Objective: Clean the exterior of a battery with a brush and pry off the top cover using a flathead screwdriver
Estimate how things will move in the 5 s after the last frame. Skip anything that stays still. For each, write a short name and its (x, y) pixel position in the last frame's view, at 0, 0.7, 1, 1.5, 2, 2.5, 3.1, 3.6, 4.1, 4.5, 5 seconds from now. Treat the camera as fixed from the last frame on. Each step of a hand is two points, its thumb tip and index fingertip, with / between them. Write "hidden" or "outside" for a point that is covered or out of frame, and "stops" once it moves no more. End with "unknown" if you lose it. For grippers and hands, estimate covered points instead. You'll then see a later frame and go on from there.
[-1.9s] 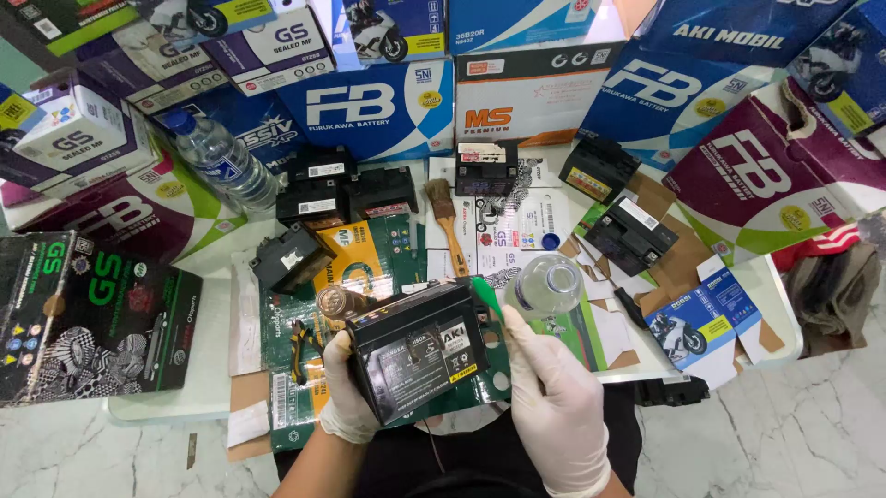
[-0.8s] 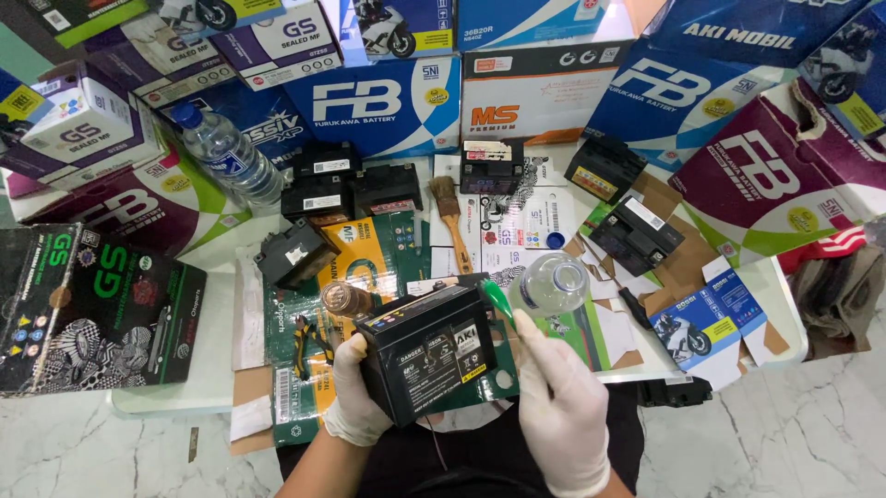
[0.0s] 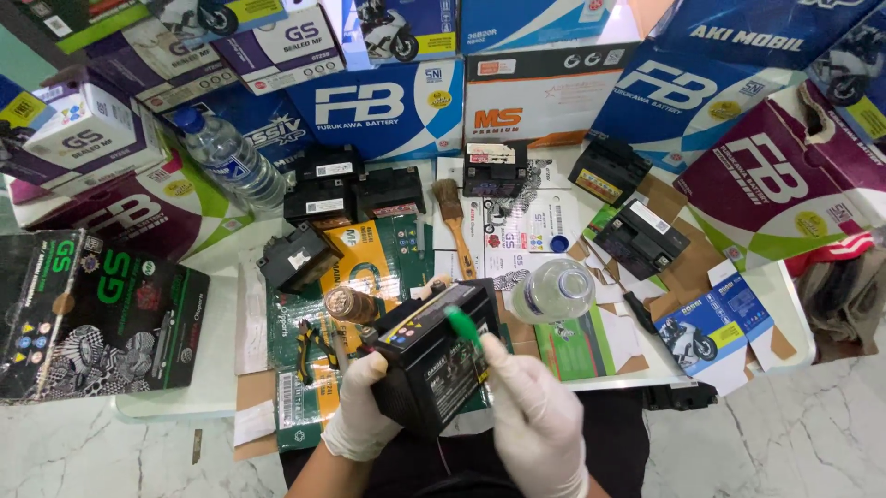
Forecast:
black Alaska motorcycle battery: (433, 356) (409, 366) (400, 367) (400, 354) (410, 356) (407, 354) (400, 357) (413, 352) (430, 350) (433, 343) (437, 349)
green toothbrush: (478, 342) (509, 331) (484, 355) (484, 371) (489, 354) (481, 351) (474, 384) (494, 356) (486, 345) (497, 331) (493, 324)
left hand: (385, 360)/(430, 313) (345, 359)/(373, 349) (355, 361)/(412, 338) (358, 304)/(455, 292) (366, 300)/(470, 299) (390, 330)/(468, 315) (392, 317)/(479, 315) (387, 344)/(447, 307) (437, 385)/(368, 319) (436, 378)/(362, 313) (370, 329)/(419, 313)
right hand: (489, 381)/(487, 341) (520, 372)/(516, 333) (489, 389)/(485, 350) (496, 402)/(490, 368) (502, 389)/(494, 348) (490, 383)/(485, 345) (488, 405)/(476, 372) (506, 394)/(498, 354) (510, 393)/(495, 343) (511, 372)/(501, 331) (503, 367)/(495, 324)

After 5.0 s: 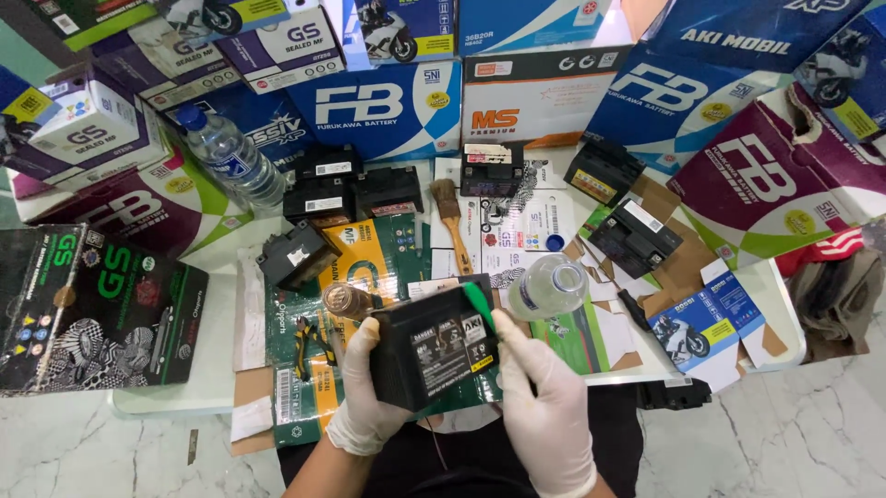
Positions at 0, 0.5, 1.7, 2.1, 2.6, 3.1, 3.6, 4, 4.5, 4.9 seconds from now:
black Alaska motorcycle battery: (435, 346) (431, 342) (420, 315) (424, 309) (423, 309) (420, 311) (422, 313) (424, 312) (430, 313) (433, 312)
green toothbrush: (490, 320) (467, 339) (493, 340) (459, 361) (494, 330) (494, 334) (493, 331) (439, 349) (449, 349) (433, 360)
left hand: (369, 325)/(417, 310) (392, 333)/(429, 277) (351, 294)/(437, 275) (352, 291)/(439, 272) (354, 289)/(442, 275) (349, 289)/(437, 275) (351, 288)/(440, 276) (355, 294)/(418, 280) (357, 299)/(429, 281) (361, 295)/(426, 283)
right hand: (500, 362)/(492, 320) (484, 379)/(475, 338) (494, 370)/(494, 341) (487, 395)/(468, 359) (509, 354)/(502, 330) (511, 358)/(498, 329) (505, 350)/(495, 326) (468, 369)/(438, 343) (473, 373)/(450, 347) (465, 373)/(443, 353)

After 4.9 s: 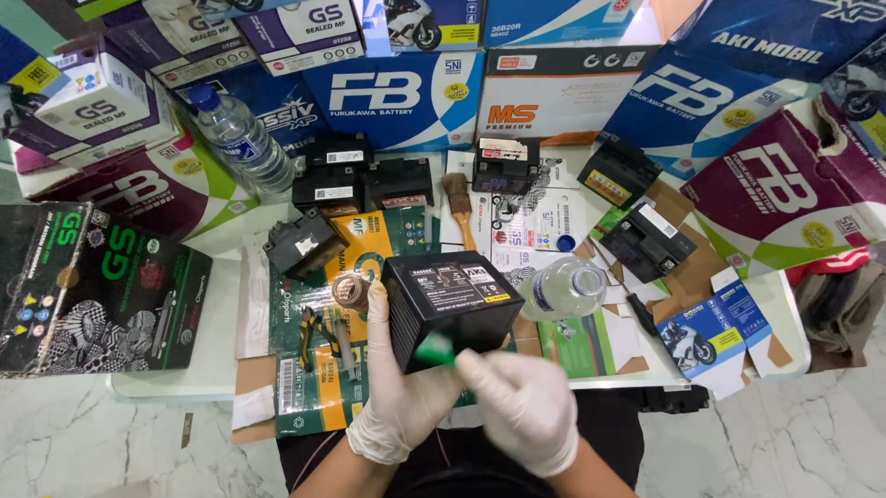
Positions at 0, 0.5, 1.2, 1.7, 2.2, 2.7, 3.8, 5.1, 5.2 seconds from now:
black Alaska motorcycle battery: (448, 310) (432, 300) (471, 318) stops
green toothbrush: (448, 358) (526, 341) (519, 286) (514, 269) (521, 279) (567, 311) (522, 346) (478, 341) (472, 308)
left hand: (376, 289)/(443, 280) (402, 286)/(433, 258) (463, 340)/(443, 258) (479, 384)/(456, 248) (486, 381)/(460, 250) stops
right hand: (479, 373)/(460, 352) (495, 372)/(527, 311) (476, 380)/(496, 263) (476, 370)/(488, 257) (485, 370)/(497, 255) (565, 347)/(553, 290) (551, 375)/(528, 333) (528, 370)/(491, 330) (515, 339)/(488, 293)

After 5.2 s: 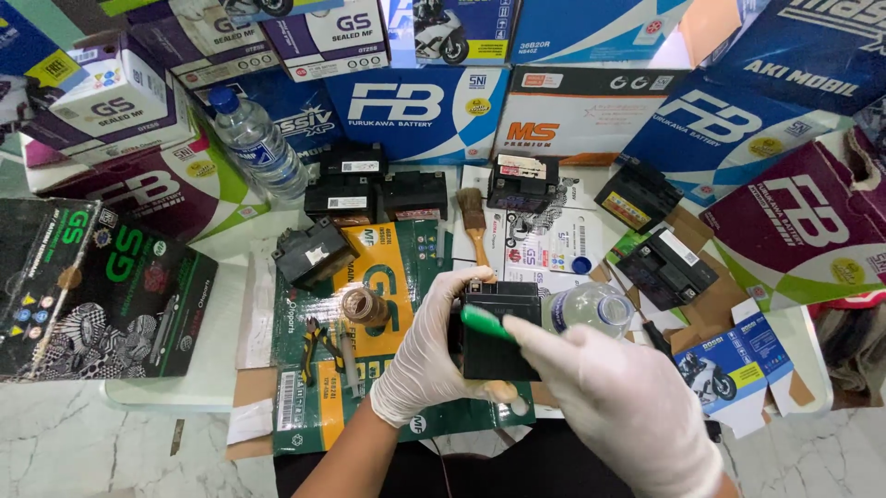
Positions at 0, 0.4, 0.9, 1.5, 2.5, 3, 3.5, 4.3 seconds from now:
green toothbrush: (500, 329) (492, 375) (531, 308) (526, 356) (520, 335) stops
right hand: (544, 364)/(517, 315) (541, 400)/(505, 358) (564, 347)/(543, 300) (566, 400)/(539, 348) (541, 371)/(527, 331) (542, 371)/(528, 328) (543, 369)/(531, 329) (549, 376)/(532, 333)

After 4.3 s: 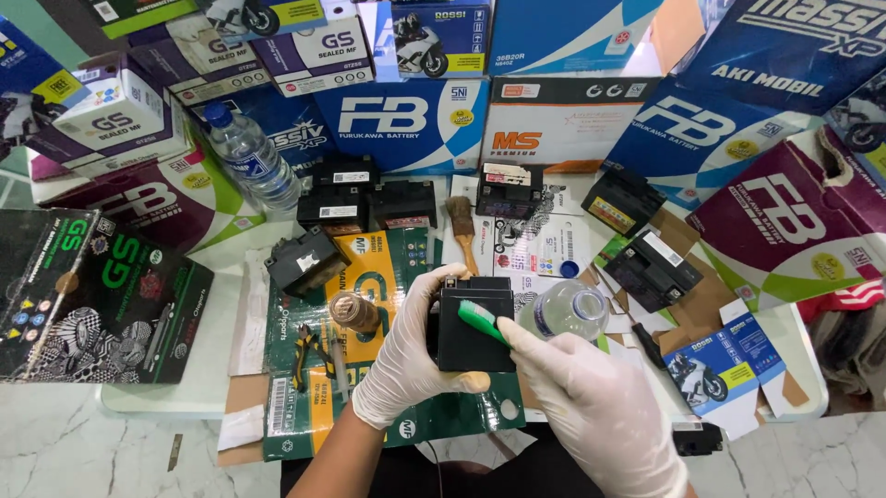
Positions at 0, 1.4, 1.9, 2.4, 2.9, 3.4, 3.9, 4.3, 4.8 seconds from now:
green toothbrush: (494, 329) (488, 377) (476, 372) (468, 369) (546, 303) (553, 299) (521, 331) (537, 324) (532, 340)
left hand: (495, 392)/(463, 266) (491, 395)/(464, 268) (491, 398)/(466, 267) (493, 399)/(468, 268) (489, 396)/(466, 268) (485, 395)/(463, 269) (477, 384)/(459, 275) (479, 369)/(469, 258) (486, 362)/(483, 249)
right hand: (522, 367)/(506, 326) (532, 405)/(494, 375) (523, 398)/(485, 370) (523, 398)/(478, 366) (556, 329)/(539, 291) (559, 332)/(551, 290) (484, 382)/(513, 303) (517, 366)/(519, 309) (543, 389)/(543, 335)

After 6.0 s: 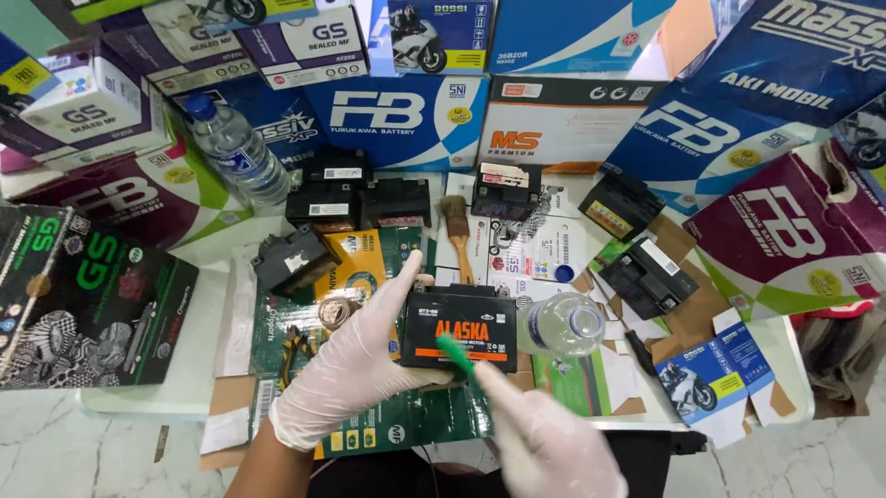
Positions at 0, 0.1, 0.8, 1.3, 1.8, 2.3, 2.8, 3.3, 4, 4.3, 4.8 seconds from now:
green toothbrush: (467, 365) (502, 341) (422, 347) (421, 367) (455, 381) (568, 393) (620, 365) (602, 356) (592, 357) (592, 357) hidden
left hand: (445, 389)/(417, 253) (442, 390)/(415, 253) (442, 383)/(406, 249) (436, 382)/(426, 270) (450, 383)/(427, 268) (449, 386)/(426, 264) (441, 338)/(412, 266) (436, 320)/(419, 276) (429, 309)/(425, 272) (424, 321)/(419, 269) (429, 354)/(406, 252)
right hand: (503, 414)/(487, 370) (520, 395)/(508, 347) (461, 391)/(437, 343) (464, 413)/(439, 365) (493, 432)/(474, 388) (581, 435)/(580, 406) (606, 393)/(619, 363) (596, 378)/(611, 347) (493, 365)/(530, 317) (481, 365)/(515, 314) (477, 389)/(538, 276)

